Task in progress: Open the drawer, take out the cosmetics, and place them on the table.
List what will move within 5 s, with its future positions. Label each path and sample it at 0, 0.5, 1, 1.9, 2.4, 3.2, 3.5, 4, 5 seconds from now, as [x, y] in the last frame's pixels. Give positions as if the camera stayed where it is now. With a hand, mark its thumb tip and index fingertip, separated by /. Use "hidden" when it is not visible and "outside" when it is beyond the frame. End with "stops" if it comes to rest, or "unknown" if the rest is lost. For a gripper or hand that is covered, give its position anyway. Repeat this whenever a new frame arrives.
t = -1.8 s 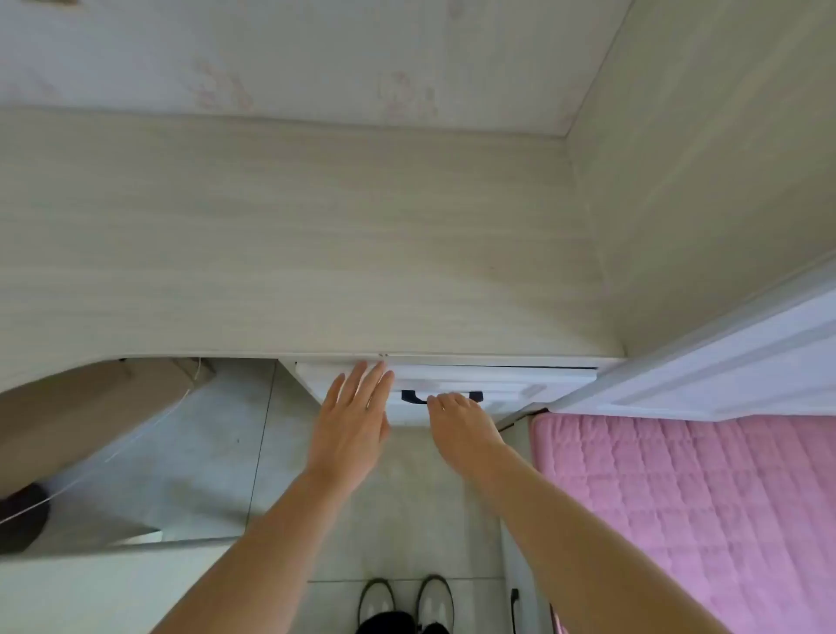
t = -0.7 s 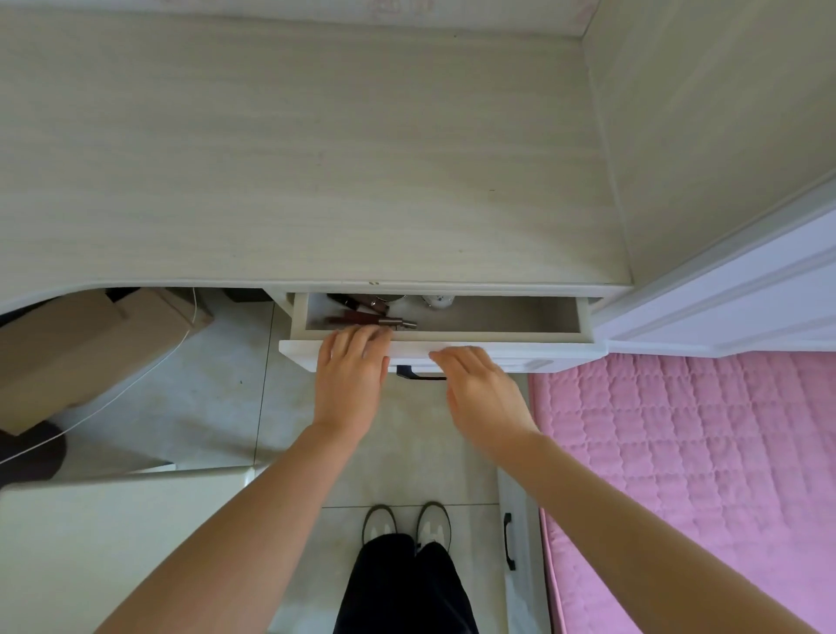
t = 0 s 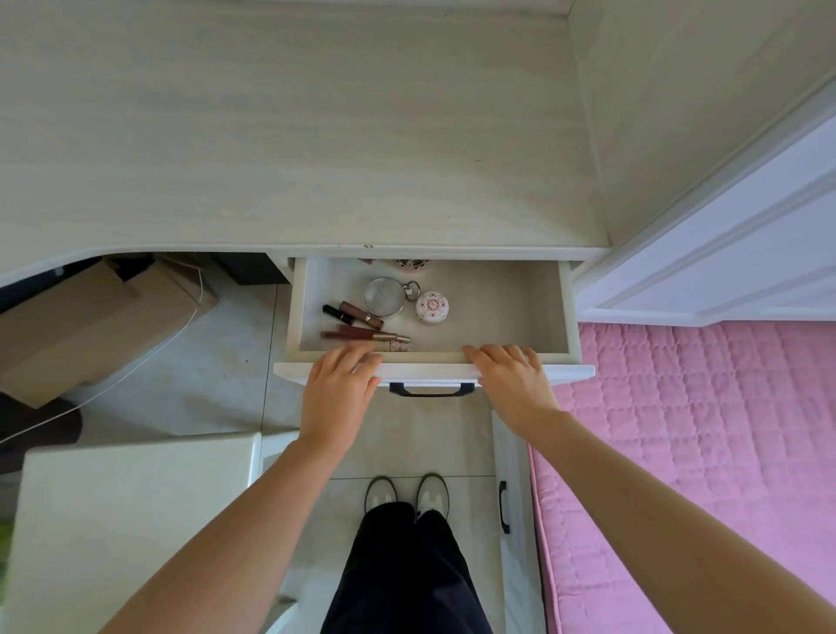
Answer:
white drawer with black handle: [434, 323] [435, 355] [436, 364] [447, 376] stops
square brown eyeshadow palette: hidden [367, 307] [367, 307] [363, 293] [368, 302] [343, 308] [278, 251] [236, 173] [251, 171]
round blue and pink patterned compact: [411, 263] [411, 263] [411, 263] [408, 301] [404, 309] [396, 307] [359, 239] [323, 161] [316, 163]
left hand: [371, 381]/[373, 360] [370, 464]/[372, 443] [369, 454]/[366, 471] [367, 311]/[351, 284] [373, 326]/[355, 287] [358, 322]/[349, 296] [298, 269]/[285, 237] [253, 185]/[231, 161] [263, 182]/[252, 152]
right hand: [492, 383]/[469, 348] [503, 451]/[472, 415] [490, 463]/[472, 430] [408, 314]/[434, 302] [399, 329]/[431, 310] [408, 325]/[416, 298] [373, 251]/[386, 216] [331, 170]/[340, 139] [312, 171]/[324, 137]

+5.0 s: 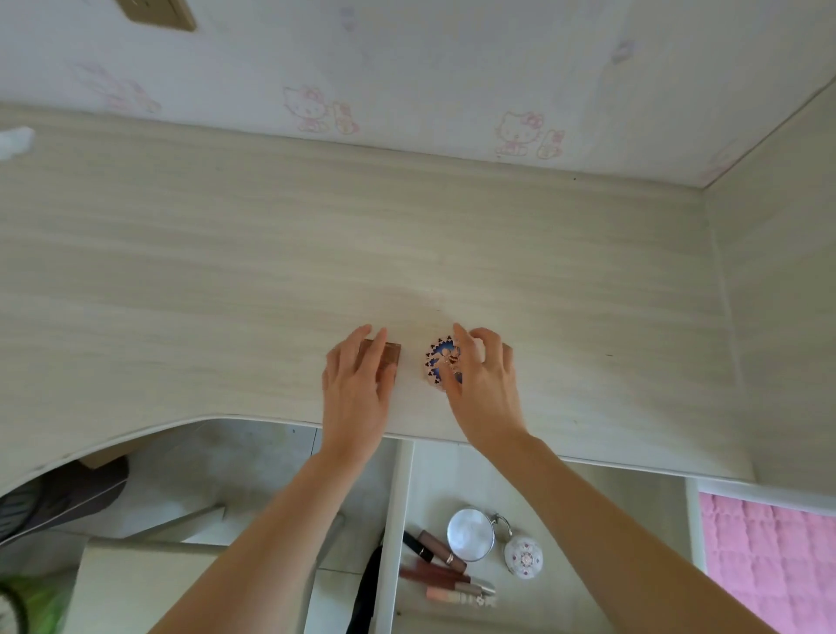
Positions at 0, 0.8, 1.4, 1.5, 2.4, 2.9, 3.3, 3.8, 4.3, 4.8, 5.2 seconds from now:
square brown eyeshadow palette: [380, 359] [400, 274] [405, 250] stops
round blue and pink patterned compact: [449, 362] [463, 283] [458, 257] stops
round clear jar with metal ring: [470, 535] [470, 535] [470, 535] [470, 535] [470, 535] [472, 535] [471, 529] [480, 543] [487, 558] [458, 472] [412, 358]
small white floral jar: [524, 557] [524, 557] [524, 557] [524, 557] [524, 557] [522, 557] [517, 549] [534, 571] [557, 562] [535, 467] [476, 364]
left hand: [387, 366]/[380, 333] [415, 291]/[406, 262] [420, 260]/[414, 230] [420, 261]/[413, 228] [454, 495]/[467, 464] [472, 540]/[468, 504] [485, 548]/[470, 494] [493, 561]/[483, 521] [517, 548]/[482, 517] [484, 455]/[454, 424] [419, 331]/[412, 313]
right hand: [441, 364]/[456, 326] [452, 306]/[459, 268] [449, 277]/[452, 243] [448, 277]/[451, 234] [510, 505]/[519, 462] [526, 568]/[531, 530] [504, 573]/[530, 530] [528, 592]/[539, 554] [534, 573]/[556, 540] [506, 473]/[528, 444] [449, 367]/[473, 341]

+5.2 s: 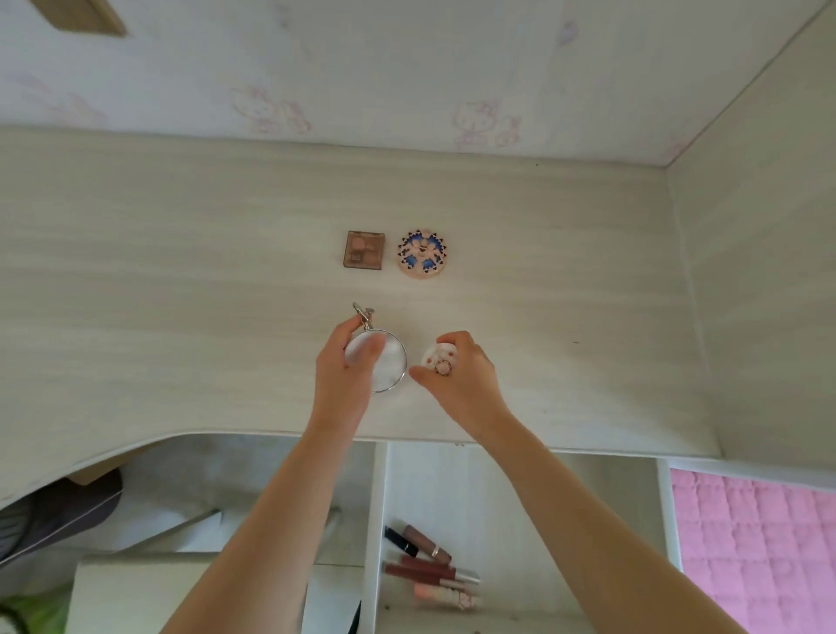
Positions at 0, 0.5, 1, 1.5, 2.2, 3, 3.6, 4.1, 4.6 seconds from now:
round clear jar with metal ring: [375, 361] [353, 345] [353, 342] [366, 315] [364, 305] stops
small white floral jar: [441, 361] [410, 341] [414, 340] [420, 314] [418, 302] stops
black and brown lipstick pair: [415, 543] [415, 543] [415, 543] [415, 543] [415, 543] [415, 543] [426, 548] [424, 525] [428, 513]
left hand: [379, 334]/[372, 315] [356, 325]/[348, 305] [369, 336]/[354, 305] [389, 333]/[374, 291] [379, 329]/[365, 288] [423, 539]/[429, 506] [429, 554]/[436, 531] [428, 523]/[433, 515] [427, 512]/[429, 494]
right hand: [412, 367]/[437, 338] [387, 347]/[410, 312] [385, 344]/[411, 303] [407, 332]/[422, 281] [414, 333]/[427, 284] [478, 543]/[469, 496] [469, 572]/[459, 547] [465, 571]/[459, 554] [473, 571]/[459, 544]

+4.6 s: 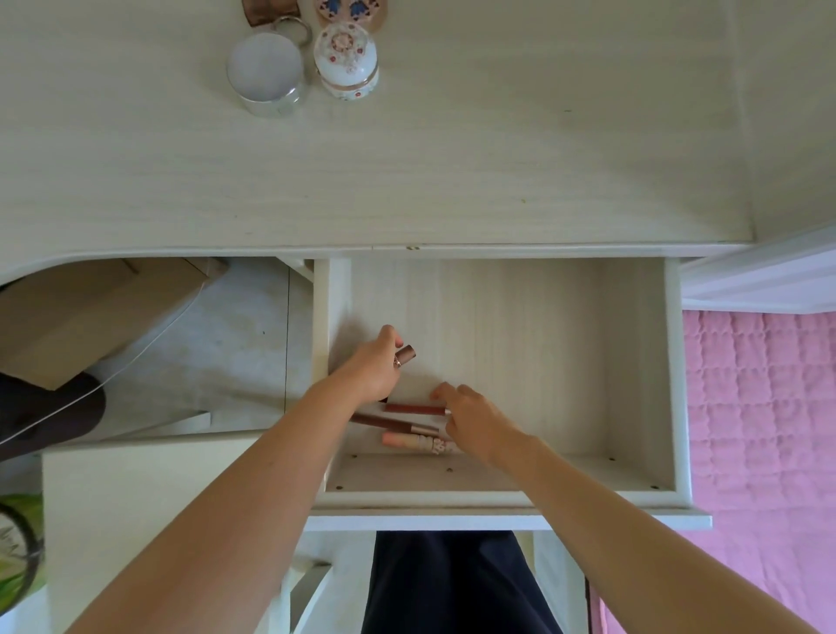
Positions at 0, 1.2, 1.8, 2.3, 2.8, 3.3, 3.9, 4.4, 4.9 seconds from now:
black and brown lipstick pair: [396, 362] [396, 384] [400, 358] [400, 364] [408, 418] [414, 430] [420, 405] [454, 356] [444, 120]
pair of slim red-brown Colorkey tubes: [406, 417] [403, 431] [400, 430] [413, 427] [474, 416] [491, 401] [514, 373] [555, 307] [533, 97]
peach pink tube with decorated cap: [415, 443] [415, 443] [415, 443] [415, 443] [428, 445] [431, 445] [447, 385] [475, 319] [477, 72]
left hand: [394, 359]/[397, 343] [387, 389]/[386, 394] [408, 372]/[400, 368] [416, 380]/[403, 375] [413, 436]/[414, 423] [417, 445]/[413, 436] [452, 385]/[448, 394] [465, 306]/[493, 330] [469, 100]/[478, 110]
right hand: [450, 417]/[435, 395] [424, 423]/[422, 417] [409, 432]/[418, 415] [423, 436]/[428, 429] [476, 429]/[478, 423] [500, 414]/[494, 412] [517, 394]/[511, 376] [553, 339]/[541, 314] [529, 123]/[516, 108]

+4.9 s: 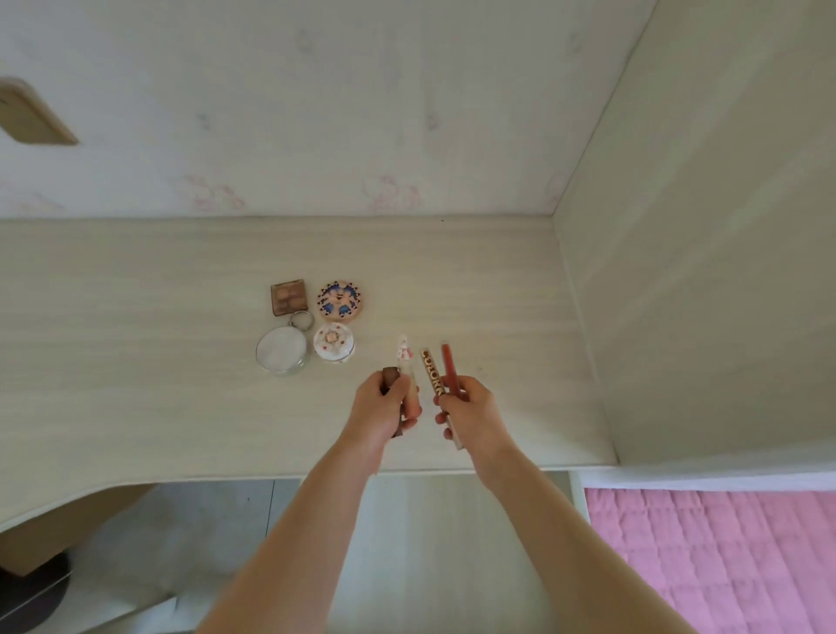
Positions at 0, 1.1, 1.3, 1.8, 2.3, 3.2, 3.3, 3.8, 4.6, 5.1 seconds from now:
black and brown lipstick pair: [391, 396] [406, 332] [408, 331] [411, 338] [407, 339] [380, 341] stops
pair of slim red-brown Colorkey tubes: [445, 383] [439, 327] stops
peach pink tube with decorated cap: [408, 376] [421, 327] stops
left hand: [405, 387]/[410, 395] [413, 330]/[411, 328] [413, 322]/[403, 317] [411, 316]/[399, 310] [397, 327]/[393, 314] [385, 371]/[383, 342] [391, 395]/[386, 361] outside/[427, 590] outside outside
right hand: [444, 399]/[437, 386] [425, 325]/[438, 328] [429, 331]/[438, 329] [440, 332]/[443, 327] [446, 324]/[449, 327] [468, 362]/[470, 344] [474, 388]/[476, 367] [514, 629]/[504, 578] outside outside

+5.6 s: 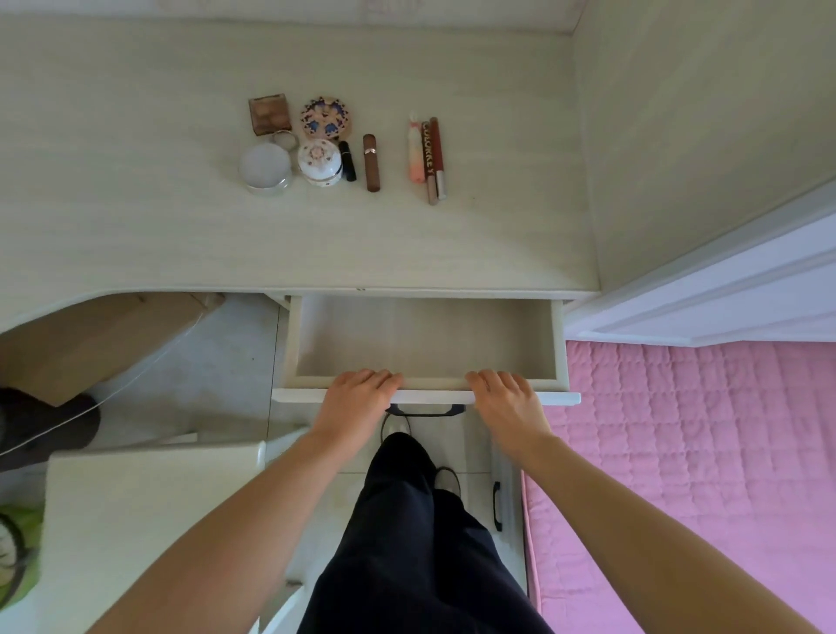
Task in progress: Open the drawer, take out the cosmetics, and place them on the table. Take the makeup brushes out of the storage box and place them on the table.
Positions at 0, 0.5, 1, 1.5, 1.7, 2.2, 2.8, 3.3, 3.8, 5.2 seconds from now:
white drawer with black handle: [426, 353] [427, 338] [424, 334] [425, 334] [426, 335] [425, 323] [426, 312] [424, 307] [430, 310] [430, 310]
left hand: [369, 423]/[390, 389] [378, 379]/[388, 356] [367, 374]/[371, 378] [360, 351]/[358, 356] [360, 350]/[360, 352] [361, 320]/[363, 323] [350, 308]/[356, 309] [351, 298]/[358, 299] [385, 318]/[389, 318] outside
right hand: [505, 422]/[485, 393] [502, 394]/[482, 359] [491, 375]/[490, 382] [502, 356]/[501, 356] [504, 362]/[504, 358] [498, 325]/[498, 327] [506, 312]/[500, 314] [511, 311]/[494, 295] [511, 340]/[498, 334] outside

